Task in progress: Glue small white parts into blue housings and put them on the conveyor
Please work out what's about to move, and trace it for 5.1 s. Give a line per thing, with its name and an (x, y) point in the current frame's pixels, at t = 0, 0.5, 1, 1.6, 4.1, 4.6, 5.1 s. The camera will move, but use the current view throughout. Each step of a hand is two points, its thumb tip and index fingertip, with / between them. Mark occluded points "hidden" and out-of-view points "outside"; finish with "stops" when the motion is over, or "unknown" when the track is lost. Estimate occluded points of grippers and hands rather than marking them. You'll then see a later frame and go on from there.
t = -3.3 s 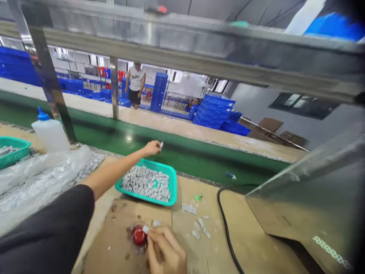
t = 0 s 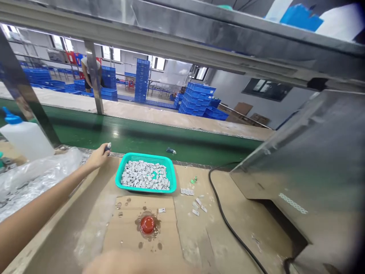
blue housing with white tip: (107, 148) (99, 141) (99, 141) (99, 141) hidden hidden hidden
blue housing with white tip: (171, 151) (171, 151) (152, 136) outside (86, 220) outside (121, 244)
small white part: hidden hidden hidden hidden (110, 218) outside (139, 250)
left hand: (111, 150)/(113, 145) (143, 142)/(144, 136) (155, 137)/(155, 140) (40, 260)/(49, 246) (116, 215)/(109, 219) outside (140, 248)/(138, 243)

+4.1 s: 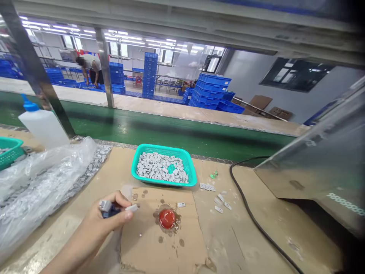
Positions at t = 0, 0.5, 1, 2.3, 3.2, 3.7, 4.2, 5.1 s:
blue housing with white tip: (108, 209) outside (145, 230) (140, 198) (136, 212) (123, 212) outside (98, 105)
small white part: (132, 209) outside (167, 247) (172, 213) (153, 218) hidden hidden hidden
left hand: (138, 206)/(129, 209) outside (170, 245)/(164, 239) (148, 209)/(145, 198) (153, 226)/(153, 213) (129, 199)/(132, 179) (66, 232)/(79, 213) (130, 142)/(124, 137)

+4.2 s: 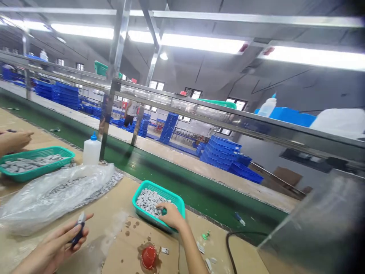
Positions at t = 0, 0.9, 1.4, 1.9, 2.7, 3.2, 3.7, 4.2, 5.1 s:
blue housing with white tip: (78, 231) (135, 153) (135, 153) (135, 153) (135, 153) (135, 153) (135, 153) hidden hidden
blue housing with white tip: (240, 219) (240, 219) (240, 219) (240, 219) (240, 219) (240, 219) (240, 219) (240, 219) (164, 173)
left hand: (82, 219)/(89, 213) (136, 176)/(132, 171) (132, 177)/(130, 175) (130, 176)/(129, 177) (129, 176)/(129, 179) (128, 174)/(129, 175) (131, 176)/(131, 174) (135, 176)/(136, 173) (162, 177)/(162, 175)
right hand: (154, 210)/(155, 208) (168, 214)/(163, 206) (164, 201)/(164, 203) (164, 201)/(164, 201) (166, 206)/(162, 201) (166, 214)/(159, 207) (158, 214)/(157, 213) (160, 210)/(160, 212) (166, 219)/(160, 213)

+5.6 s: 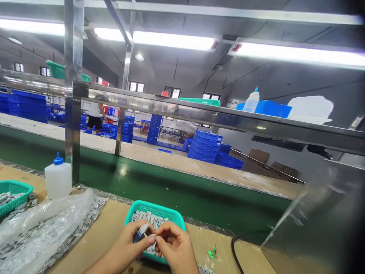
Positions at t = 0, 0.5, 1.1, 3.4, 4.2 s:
blue housing with white tip: (140, 232) (113, 269) (104, 263) (114, 250) (100, 218)
small white part: (155, 238) (151, 267) outside (124, 253) hidden
left hand: (156, 234)/(154, 236) outside (124, 248)/(133, 260) (126, 250)/(128, 245) (103, 213)/(108, 209)
right hand: (156, 234)/(156, 234) outside outside (133, 269)/(117, 259) (158, 238)/(154, 242)

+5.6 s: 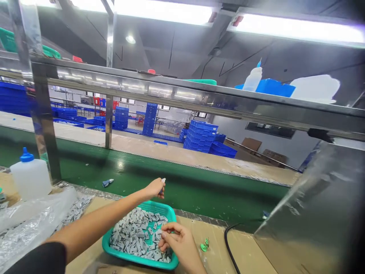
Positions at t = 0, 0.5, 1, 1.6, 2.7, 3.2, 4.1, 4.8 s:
blue housing with white tip: (163, 185) (83, 257) outside outside outside outside outside (75, 237)
small white part: (159, 234) (143, 253) outside outside outside outside hidden hidden
left hand: (169, 184)/(169, 187) (127, 259)/(119, 249) outside/(106, 273) outside/(111, 263) outside/(109, 268) outside (96, 266)/(111, 240) (93, 227)/(97, 220)

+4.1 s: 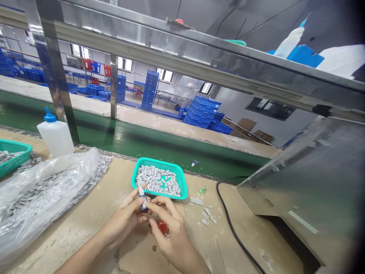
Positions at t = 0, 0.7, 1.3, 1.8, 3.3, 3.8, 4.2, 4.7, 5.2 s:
blue housing with white tip: (143, 199) (126, 177) (131, 142) hidden (106, 146) (106, 146) (106, 146) (106, 146) hidden
blue housing with white tip: (194, 163) (194, 163) (194, 163) (194, 163) (143, 199) (150, 195) (151, 200) (155, 209) (154, 213)
small white part: hidden hidden hidden hidden (158, 209) (167, 226) (165, 226) (172, 213) (161, 212)
left hand: (145, 194)/(147, 183) (132, 174)/(131, 172) (135, 146)/(133, 143) (161, 149)/(159, 142) (163, 210)/(157, 210) (153, 200)/(149, 193) (154, 202)/(155, 201) (159, 213)/(162, 212) (160, 218)/(161, 216)
right hand: (158, 219)/(147, 204) (156, 182)/(159, 186) (159, 182)/(159, 183) (165, 180)/(162, 181) (167, 212)/(156, 213) (173, 231)/(167, 232) (173, 229)/(166, 230) (179, 217)/(173, 216) (169, 217)/(162, 215)

